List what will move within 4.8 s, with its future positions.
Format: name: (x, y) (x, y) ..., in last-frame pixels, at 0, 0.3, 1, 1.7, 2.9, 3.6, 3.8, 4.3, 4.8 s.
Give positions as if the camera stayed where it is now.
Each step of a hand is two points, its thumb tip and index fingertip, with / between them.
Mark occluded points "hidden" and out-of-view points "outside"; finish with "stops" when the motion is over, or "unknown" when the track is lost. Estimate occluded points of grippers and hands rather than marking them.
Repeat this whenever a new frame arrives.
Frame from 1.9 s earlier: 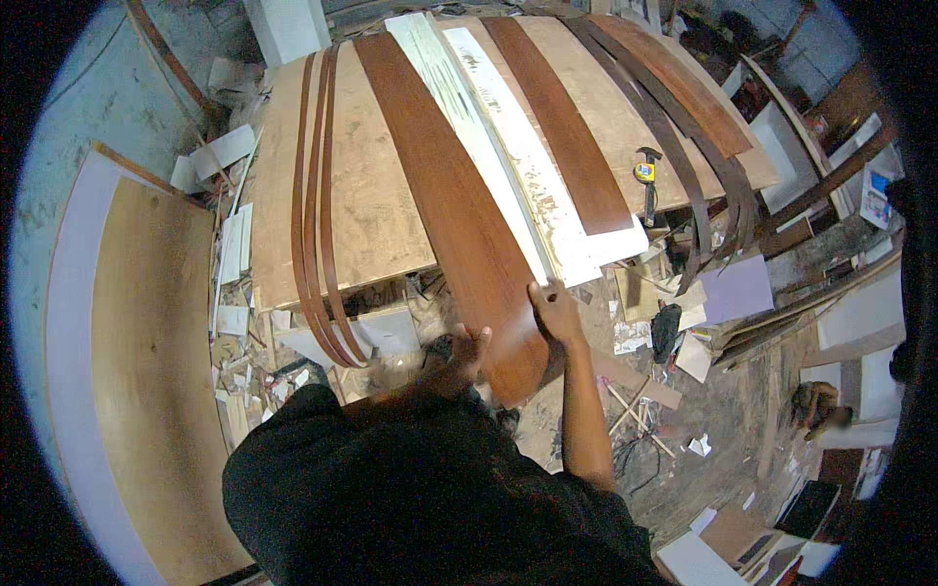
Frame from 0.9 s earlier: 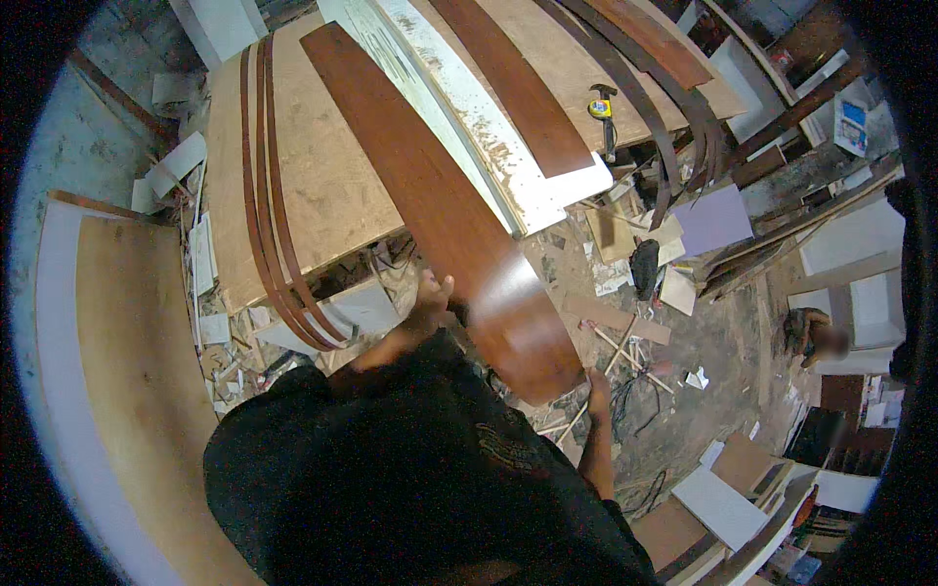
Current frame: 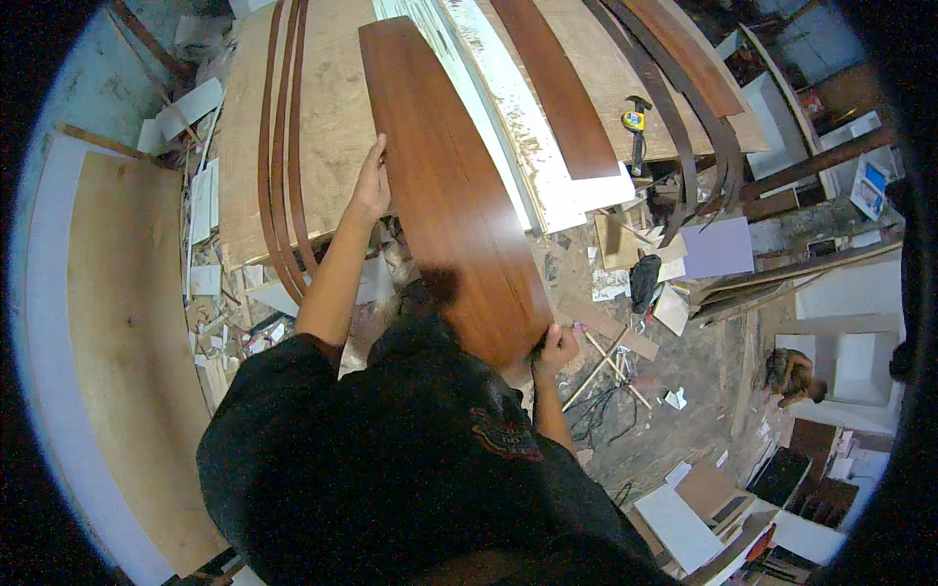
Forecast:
long brown wood-grain laminate sheet: (450, 205) (477, 230) (489, 255) (485, 250) (481, 229) (476, 193) (477, 194) (474, 194) (464, 174)
left hand: (383, 141)/(398, 136) (453, 220)/(453, 206) (500, 305)/(506, 307) (446, 190)/(425, 156) (456, 154)/(454, 125) (438, 98)/(435, 79) (437, 92)/(433, 75) (456, 160)/(460, 133) (443, 141)/(450, 116)
right hand: (551, 322)/(551, 342) (569, 377)/(567, 385) (514, 412)/(514, 417) (510, 435)/(513, 432) (541, 464)/(537, 459) (519, 388)/(523, 385) (517, 375)/(518, 371) (513, 360)/(512, 357) (495, 297)/(493, 296)

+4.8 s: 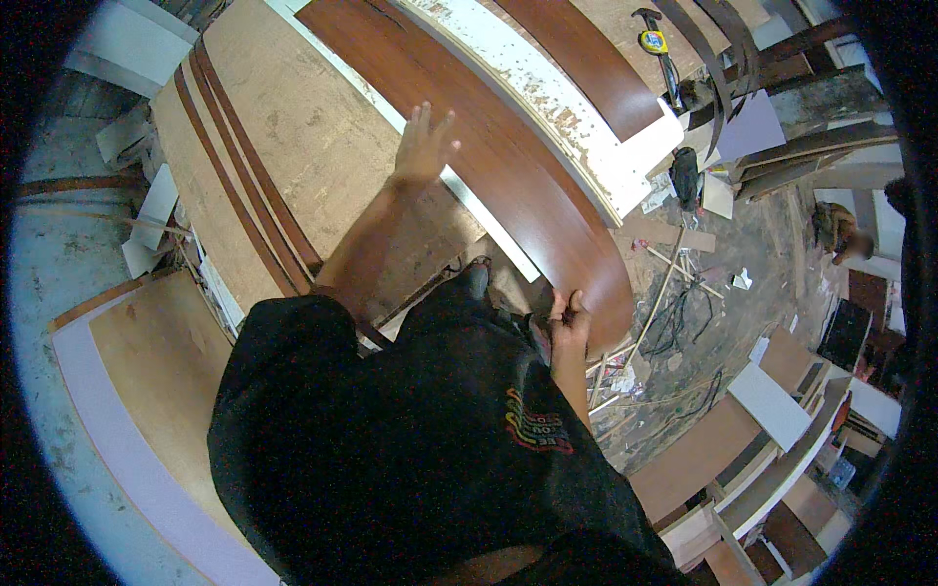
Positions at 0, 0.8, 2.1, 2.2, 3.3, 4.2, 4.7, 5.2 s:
long brown wood-grain laminate sheet: (498, 173) (478, 140) (489, 153) (488, 152) (495, 144) (524, 201) (512, 171) (502, 166)
left hand: (457, 142)/(451, 110) (463, 150)/(441, 116) (432, 117)/(416, 89) (430, 114)/(413, 87) (472, 165)/(443, 136) (466, 157)/(437, 128) (430, 108)/(400, 85) (484, 177)/(458, 140)
right hand: (579, 290)/(574, 287) (508, 196)/(499, 192) (606, 348)/(609, 333) (606, 349)/(610, 333) (555, 268)/(546, 263) (634, 388)/(637, 377) (624, 360)/(623, 354) (598, 315)/(581, 310)

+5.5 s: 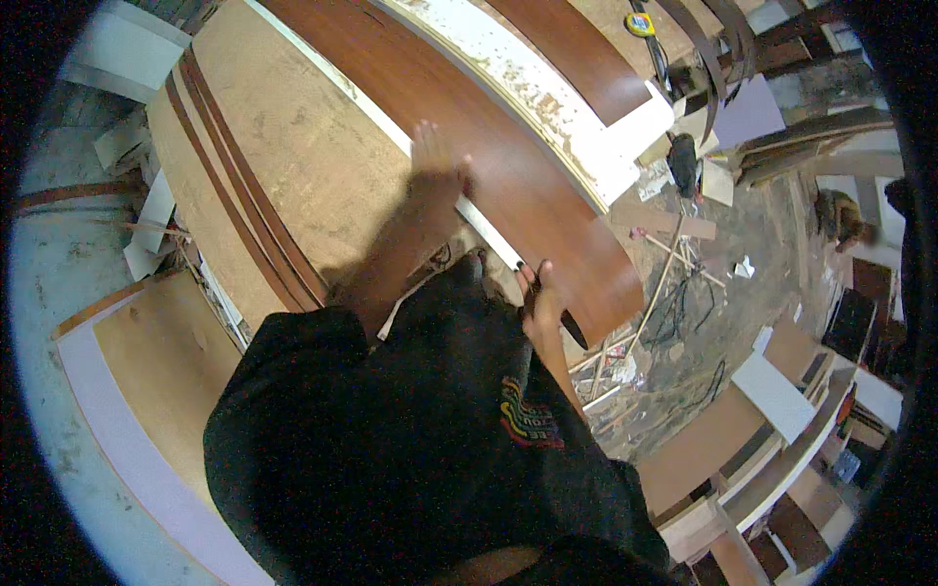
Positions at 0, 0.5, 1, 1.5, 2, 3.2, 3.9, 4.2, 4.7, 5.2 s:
long brown wood-grain laminate sheet: (481, 149) (477, 154) (497, 172) (531, 209) (530, 204) (431, 108) (377, 50) (344, 25) (308, 7) (280, 42)
left hand: (468, 158)/(438, 126) (436, 116)/(406, 92) (435, 112)/(405, 89) (431, 108)/(402, 87) (406, 76)/(377, 60) (355, 184)/(326, 169) (366, 193)/(330, 173) (369, 192)/(330, 169) (378, 192)/(335, 171) (354, 191)/(322, 173)
right hand: (547, 265)/(541, 263) (590, 325)/(582, 310) (636, 385)/(644, 377) (682, 433)/(687, 415) (678, 401)/(681, 387) (554, 229)/(557, 224) (463, 127)/(464, 125) (414, 93)/(419, 92) (337, 65)/(348, 60) (346, 106)/(354, 122)

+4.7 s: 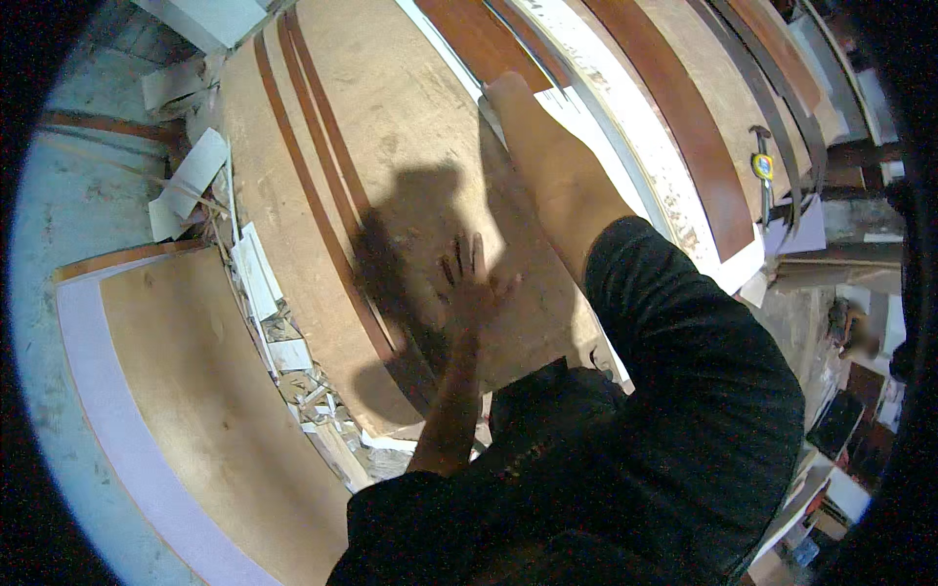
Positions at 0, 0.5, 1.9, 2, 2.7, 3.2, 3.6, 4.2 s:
long brown wood-grain laminate sheet: (462, 21) (433, 54) (500, 175) (482, 157) (515, 169) (571, 252) (580, 277) (575, 314)
thin brown laminate strip: (525, 32) (525, 32) outside outside (196, 92) (391, 314) (419, 360) hidden
left hand: (515, 273)/(472, 236) (497, 270)/(467, 239) outside outside (211, 93)/(218, 92) (413, 384)/(413, 385) (465, 416)/(449, 417) (521, 282)/(526, 277)
right hand: (477, 101)/(488, 99) (495, 163)/(490, 178) (575, 315)/(558, 325) (572, 319)/(559, 330) (634, 365)/(607, 367) (662, 407)/(642, 391) (650, 416)/(636, 413) (658, 468)/(653, 463)

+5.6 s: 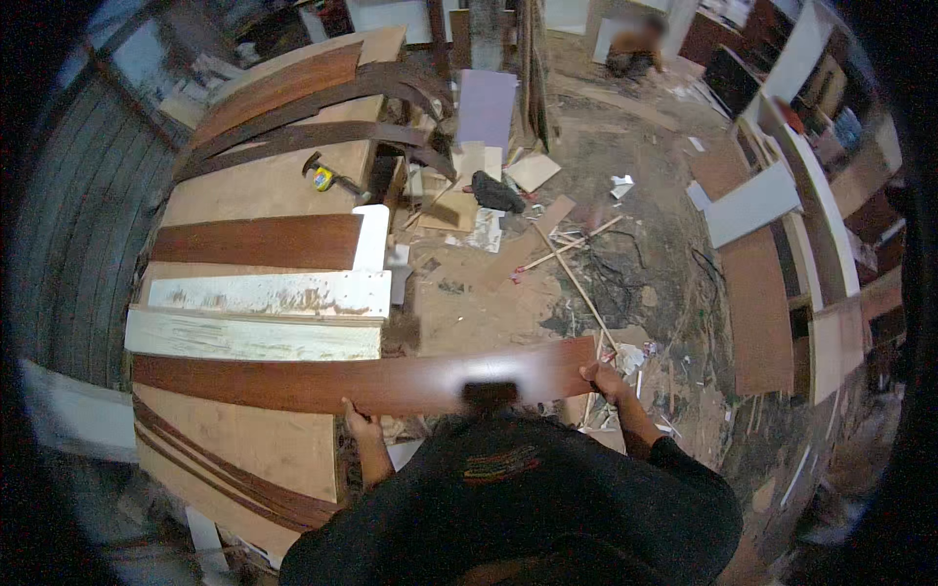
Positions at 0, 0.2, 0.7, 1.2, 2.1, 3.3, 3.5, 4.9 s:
long brown wood-grain laminate sheet: (359, 385) (310, 388) (275, 393) (277, 427) (244, 369) (382, 43) stops
shorter brown wood-grain laminate sheet: (252, 242) (252, 242) (252, 242) (252, 242) (274, 244) (380, 205) (380, 201) (387, 155)
left hand: (344, 399)/(349, 393) (354, 402)/(355, 400) (337, 411)/(336, 408) (378, 469)/(374, 469) (362, 426)/(357, 432) (433, 224)/(438, 221) (433, 219)/(440, 214) (489, 194)/(460, 180)
right hand: (580, 371)/(583, 374) (523, 385)/(522, 386) (477, 385)/(476, 379) (434, 275)/(440, 260) (351, 235)/(359, 219) (487, 236)/(471, 217) (486, 238)/(471, 215) (508, 225)/(503, 183)

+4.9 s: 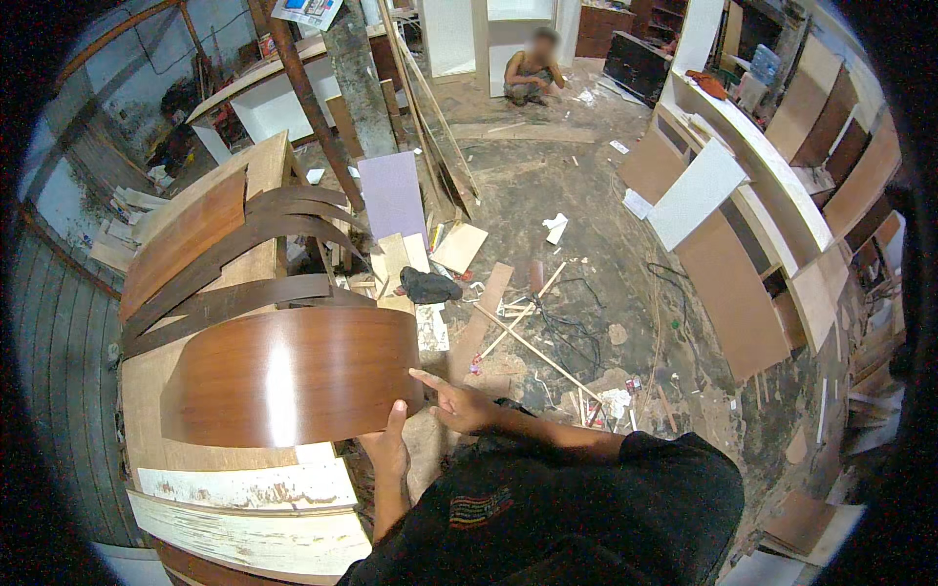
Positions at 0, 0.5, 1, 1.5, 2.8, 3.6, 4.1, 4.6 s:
shorter brown wood-grain laminate sheet: (286, 375) (291, 375) (271, 390) (279, 415) (306, 436) (225, 473) stops
left hand: (402, 403)/(369, 385) (403, 403)/(379, 389) (377, 428)/(372, 421) (324, 426)/(323, 417) (439, 404)/(446, 398) (352, 566)/(347, 584) outside outside
right hand: (437, 412)/(416, 368) (441, 417)/(423, 371) (442, 428)/(428, 407) (447, 423)/(435, 402) (410, 374)/(410, 344) (392, 433)/(376, 421) (358, 570)/(346, 570) outside

